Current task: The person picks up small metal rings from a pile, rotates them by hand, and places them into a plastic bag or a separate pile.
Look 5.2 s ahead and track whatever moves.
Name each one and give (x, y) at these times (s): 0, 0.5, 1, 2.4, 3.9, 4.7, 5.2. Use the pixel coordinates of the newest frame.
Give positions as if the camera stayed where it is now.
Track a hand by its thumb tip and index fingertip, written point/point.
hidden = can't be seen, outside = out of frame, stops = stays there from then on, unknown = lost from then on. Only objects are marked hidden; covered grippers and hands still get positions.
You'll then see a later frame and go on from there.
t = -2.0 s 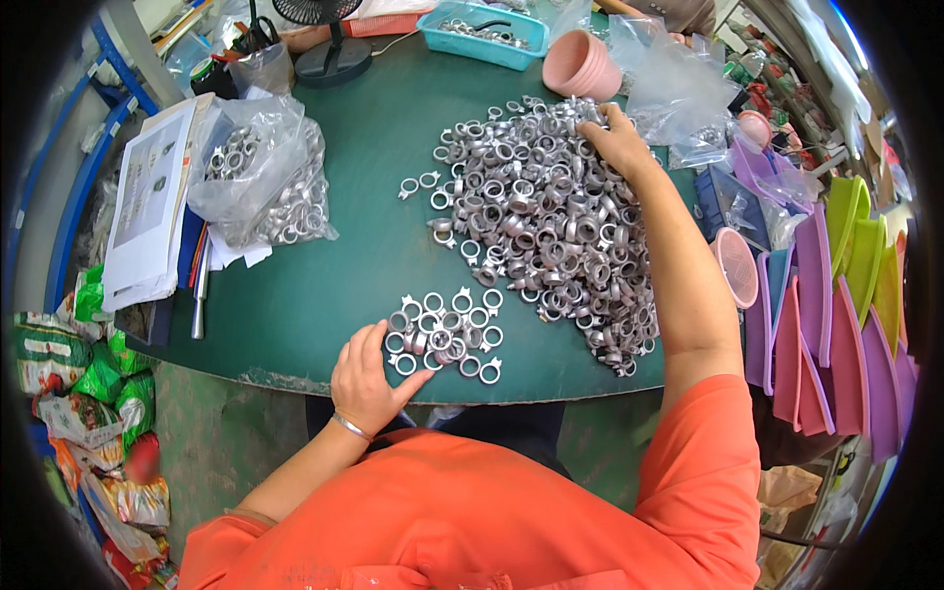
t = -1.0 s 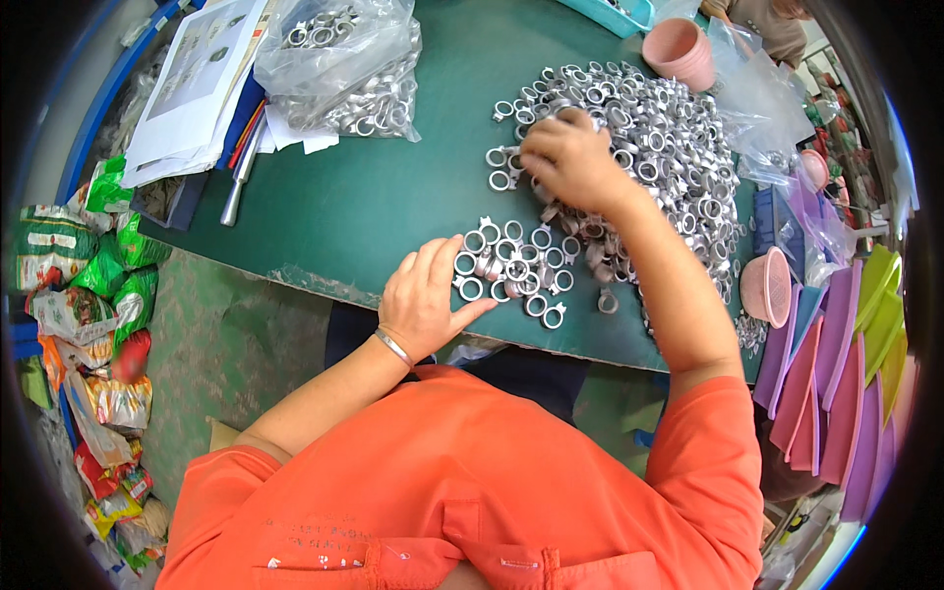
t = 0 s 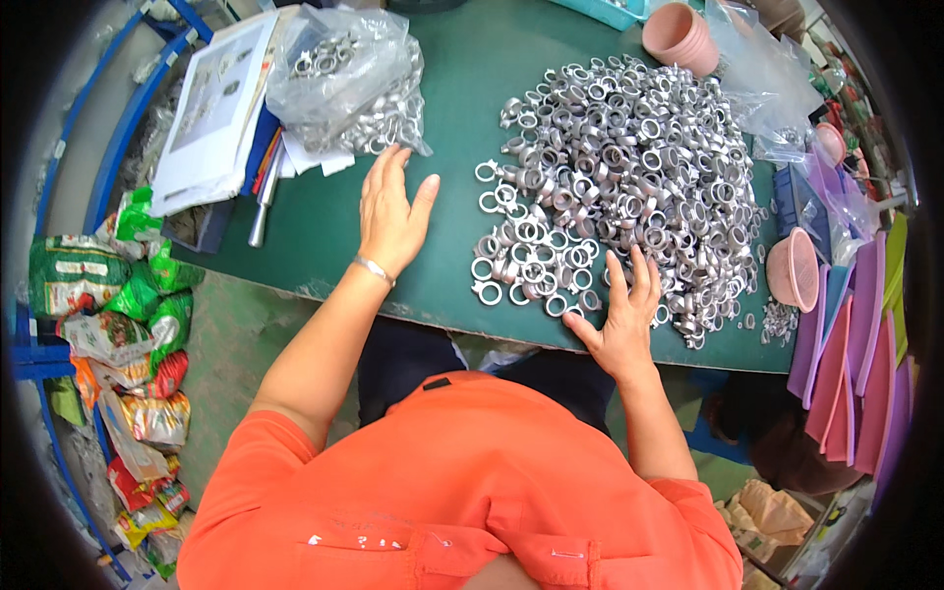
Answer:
left hand: (439, 185)/(411, 154) (541, 322)/(522, 217) (500, 318)/(486, 255) (470, 354)/(457, 344) (477, 308)/(478, 284) (374, 353)/(366, 346) (188, 509)/(203, 510)
right hand: (571, 314)/(613, 256) (535, 327)/(557, 267) (597, 297)/(619, 271) (531, 354)/(529, 346) (518, 347)/(514, 330) (459, 356)/(444, 341) (566, 400)/(559, 384)

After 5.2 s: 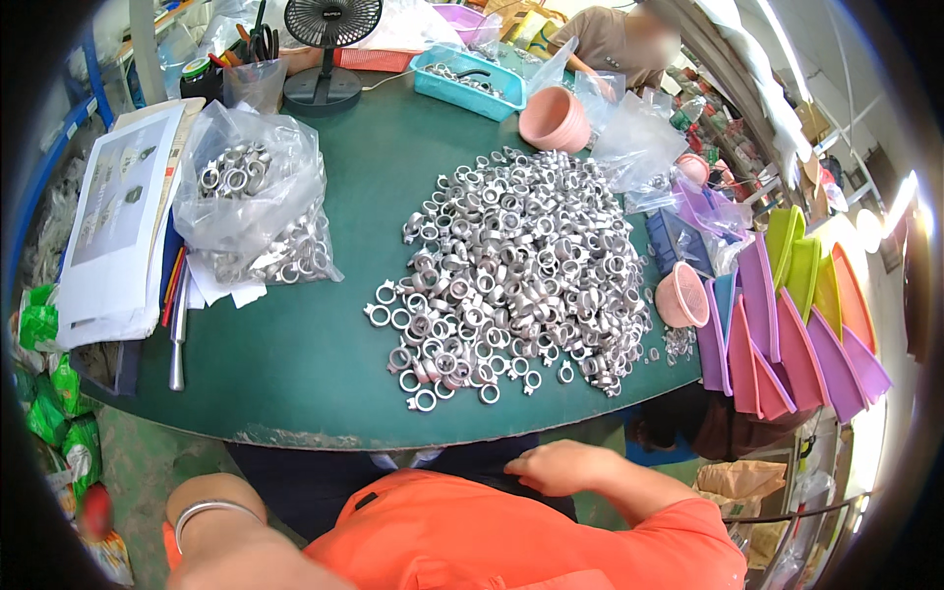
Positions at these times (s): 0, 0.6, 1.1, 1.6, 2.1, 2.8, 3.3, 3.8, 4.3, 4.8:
silver metal ring: (531, 381) (531, 381) (534, 381) (537, 396) (529, 422) (477, 454) hidden hidden hidden hidden
silver metal ring: (488, 392) (488, 392) (488, 392) (488, 392) (488, 392) (488, 392) (517, 403) (494, 444) (490, 440) (484, 440)
right hand: (517, 477)/(505, 466) (465, 404)/(462, 386) (538, 398)/(540, 385) (532, 410)/(543, 389) (529, 436)/(526, 408) (491, 462)/(491, 448) (509, 412)/(519, 404) (491, 456)/(522, 430) (487, 453)/(520, 425) (485, 451)/(512, 420)

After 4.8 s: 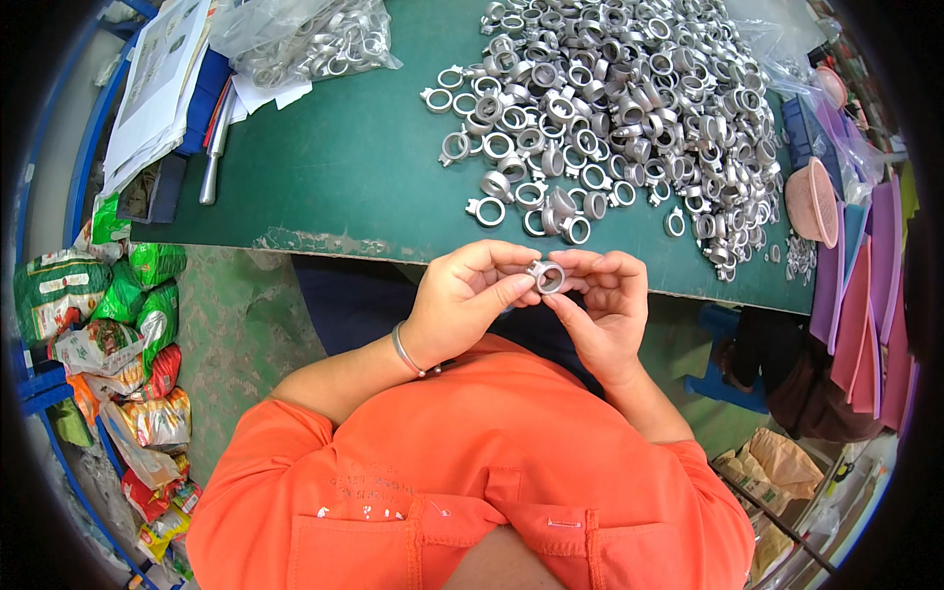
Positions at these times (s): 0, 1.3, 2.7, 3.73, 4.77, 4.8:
silver metal ring: (577, 229) (565, 276) (591, 251) (473, 296) stops
silver metal ring: (561, 205) (561, 205) (561, 205) (596, 245) hidden hidden
left hand: (525, 281)/(536, 256) (532, 307)/(540, 284) (516, 301)/(526, 275) (496, 259)/(508, 261) stops
right hand: (551, 298)/(593, 261) (573, 289)/(579, 281) (587, 271)/(606, 260) (603, 260)/(616, 226) (604, 228)/(605, 223) (579, 227)/(590, 223)

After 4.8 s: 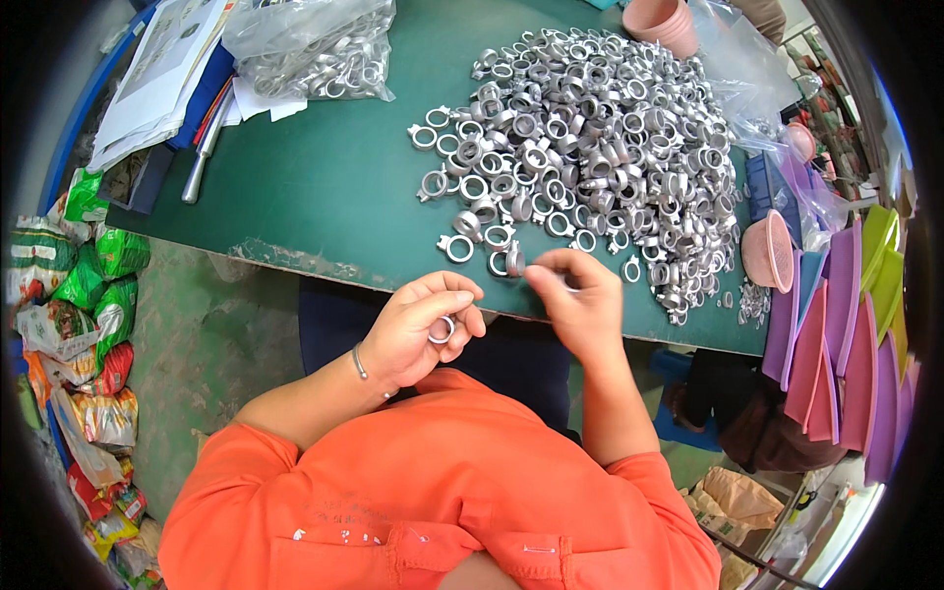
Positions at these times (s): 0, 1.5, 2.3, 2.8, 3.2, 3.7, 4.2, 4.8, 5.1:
silver metal ring: (440, 329) (465, 308) (453, 329) (447, 341) hidden hidden hidden hidden hidden
silver metal ring: hidden (578, 243) (585, 264) (470, 311) hidden hidden hidden hidden hidden
silver metal ring: hidden hidden (642, 268) (559, 259) (561, 258) (574, 289) (449, 326) hidden hidden
silver metal ring: hidden hidden (581, 227) (581, 227) (581, 227) (581, 227) (581, 229) (581, 281) (579, 289)
left hand: (460, 291)/(472, 291) (476, 255)/(499, 259) (566, 268)/(569, 258) (471, 325)/(504, 309) (448, 294)/(458, 303) (494, 318)/(515, 339) (455, 292)/(475, 303) (493, 336)/(500, 326) (490, 252)/(494, 240)
right hand: (540, 269)/(550, 266) (583, 268)/(587, 255) (659, 287)/(643, 286) (579, 286)/(583, 265) (558, 268)/(574, 247) (591, 267)/(569, 280) (582, 245)/(586, 234) (607, 266)/(587, 252) (519, 235)/(525, 228)

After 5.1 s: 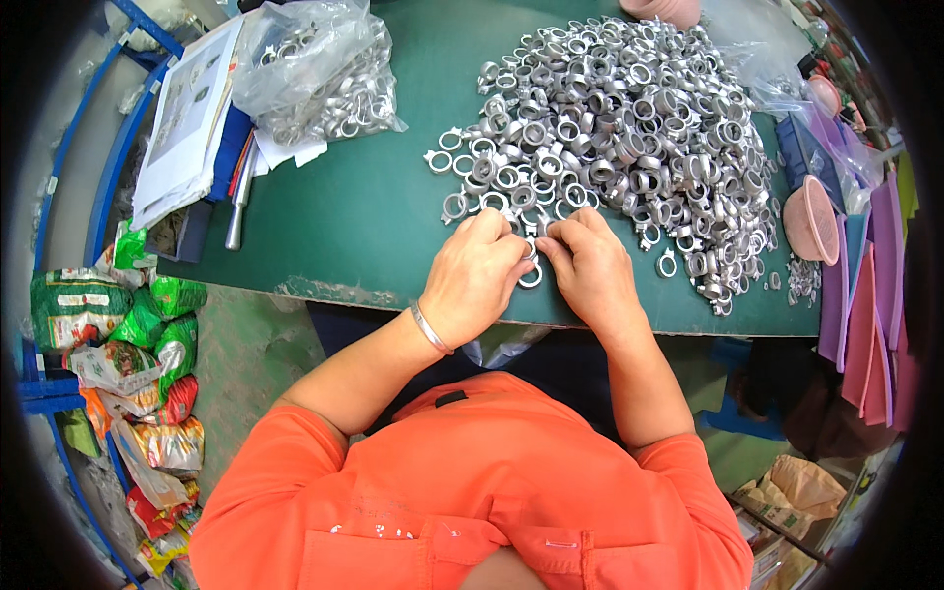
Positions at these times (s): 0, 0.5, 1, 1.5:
silver metal ring: (502, 268) (528, 272) (444, 242) hidden
silver metal ring: (529, 246) (601, 271) hidden hidden
silver metal ring: hidden (568, 214) (576, 227) (569, 242)
silver metal ring: hidden (509, 225) (497, 241) (499, 252)
left hand: (521, 264)/(523, 252) (505, 284)/(515, 251) (487, 241)/(484, 226) (489, 254)/(486, 238)
right hand: (549, 243)/(555, 236) (626, 259)/(599, 248) (578, 250)/(581, 237) (564, 264)/(586, 243)

